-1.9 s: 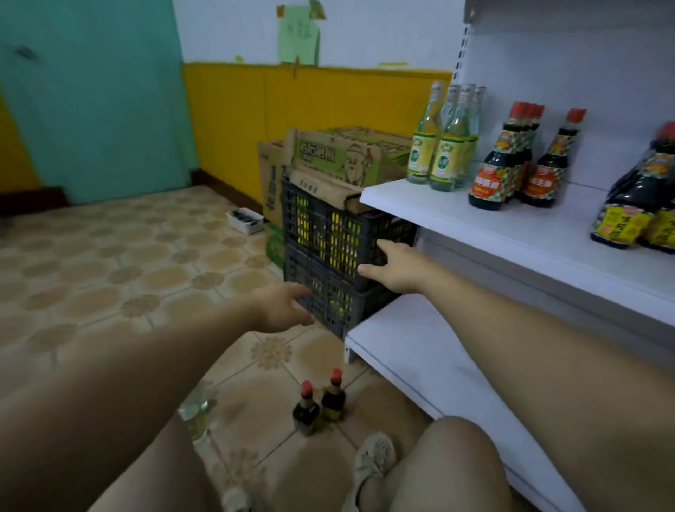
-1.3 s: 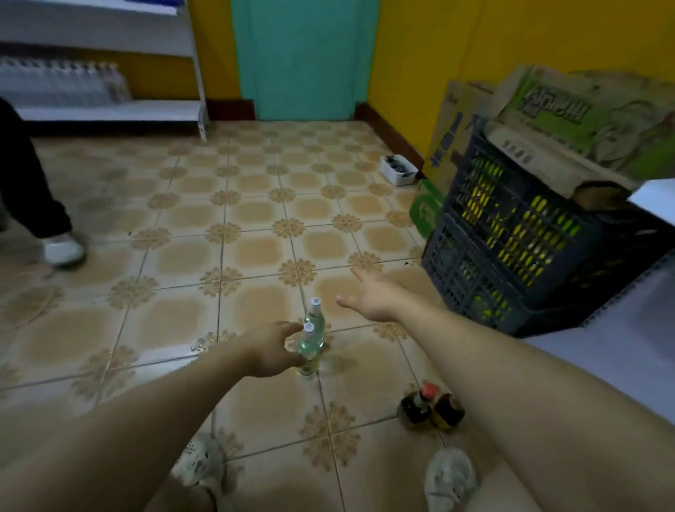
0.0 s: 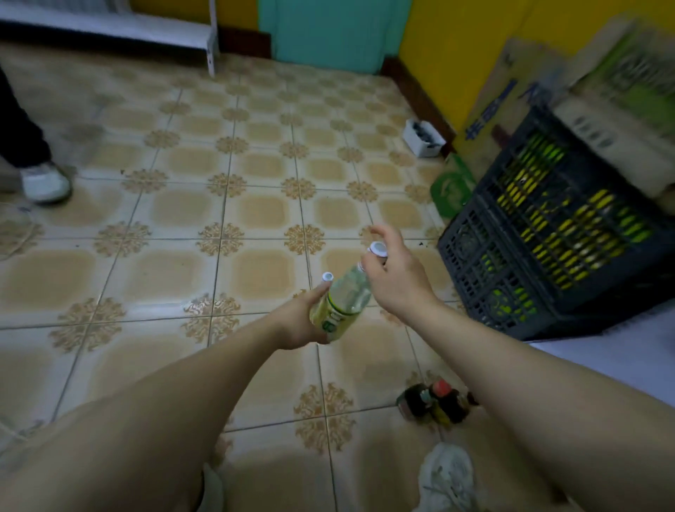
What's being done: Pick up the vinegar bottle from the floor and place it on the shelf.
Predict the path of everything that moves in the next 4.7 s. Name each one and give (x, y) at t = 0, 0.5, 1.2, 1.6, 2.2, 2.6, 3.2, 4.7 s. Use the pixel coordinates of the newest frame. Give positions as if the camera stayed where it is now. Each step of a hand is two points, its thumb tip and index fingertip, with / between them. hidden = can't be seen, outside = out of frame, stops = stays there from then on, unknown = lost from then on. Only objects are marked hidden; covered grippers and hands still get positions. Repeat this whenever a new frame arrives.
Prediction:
clear white vinegar bottle: (344, 299) outside hidden hidden outside outside outside outside
left hand: (330, 338)/(330, 277) (622, 312)/(644, 164) unknown
right hand: (367, 249)/(366, 226) outside unknown

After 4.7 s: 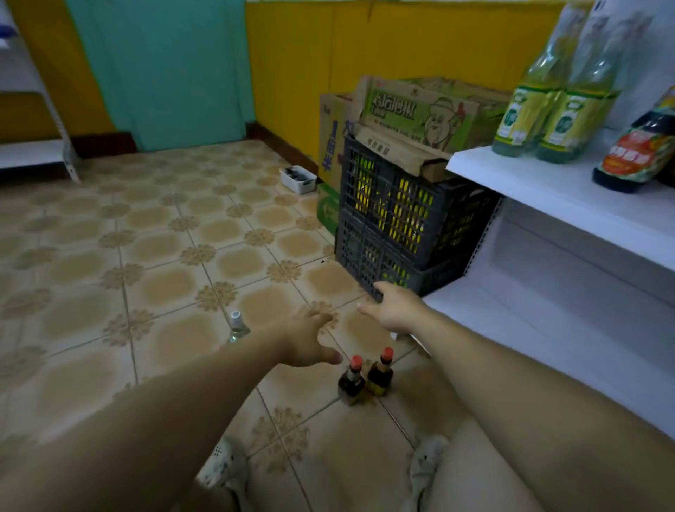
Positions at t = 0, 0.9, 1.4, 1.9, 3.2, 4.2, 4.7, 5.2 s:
yellow-label soy sauce bottle: (351, 382) (348, 373) (351, 340) (394, 267) outside outside outside outside
left hand: (345, 355)/(331, 311) (352, 389)/(336, 373) (348, 373)/(333, 333) (386, 298)/(382, 256) outside outside outside outside
right hand: (354, 299)/(376, 279) (351, 368)/(352, 354) (363, 309)/(364, 302) (400, 220)/(404, 215) outside outside outside outside

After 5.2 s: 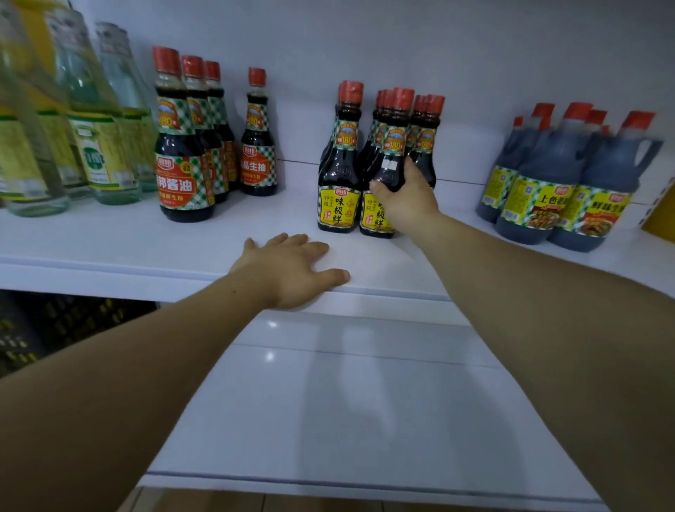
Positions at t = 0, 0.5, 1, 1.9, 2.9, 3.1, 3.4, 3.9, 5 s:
yellow-label soy sauce bottle: outside outside outside outside outside outside hidden (475, 310) (444, 192)
left hand: (345, 270)/(328, 241) (232, 359)/(221, 276) outside outside outside outside unknown
right hand: (371, 178)/(406, 154) (270, 231)/(315, 192) outside/(6, 505) outside outside outside unknown

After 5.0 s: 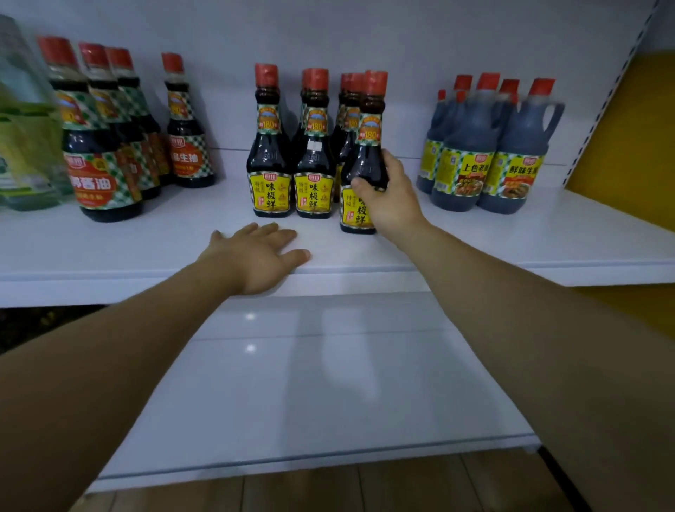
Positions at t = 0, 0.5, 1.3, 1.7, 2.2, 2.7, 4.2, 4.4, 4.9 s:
left hand: (304, 249)/(294, 226) (306, 249)/(295, 225) (307, 250)/(295, 226) (272, 243)/(257, 212) outside unknown
right hand: (352, 180)/(374, 152) (349, 167)/(371, 143) (349, 165)/(384, 139) (326, 159)/(354, 133) (37, 205)/(113, 134) unknown

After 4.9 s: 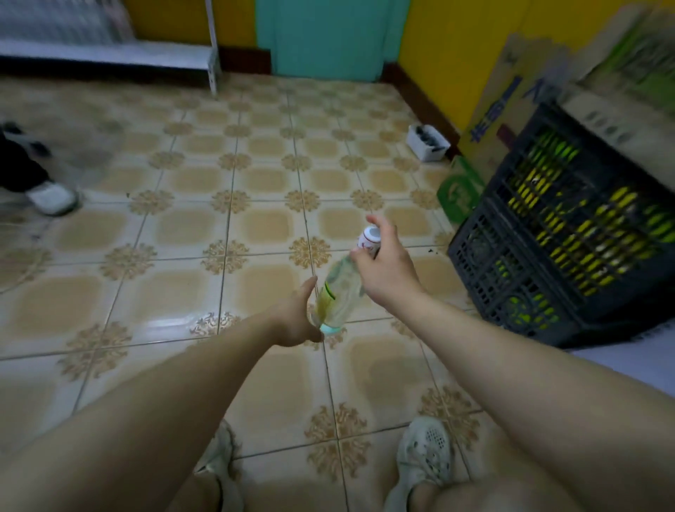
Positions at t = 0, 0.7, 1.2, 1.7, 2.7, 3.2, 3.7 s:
clear white vinegar bottle: (342, 288) hidden hidden hidden hidden outside outside
left hand: (324, 337)/(313, 272) outside unknown

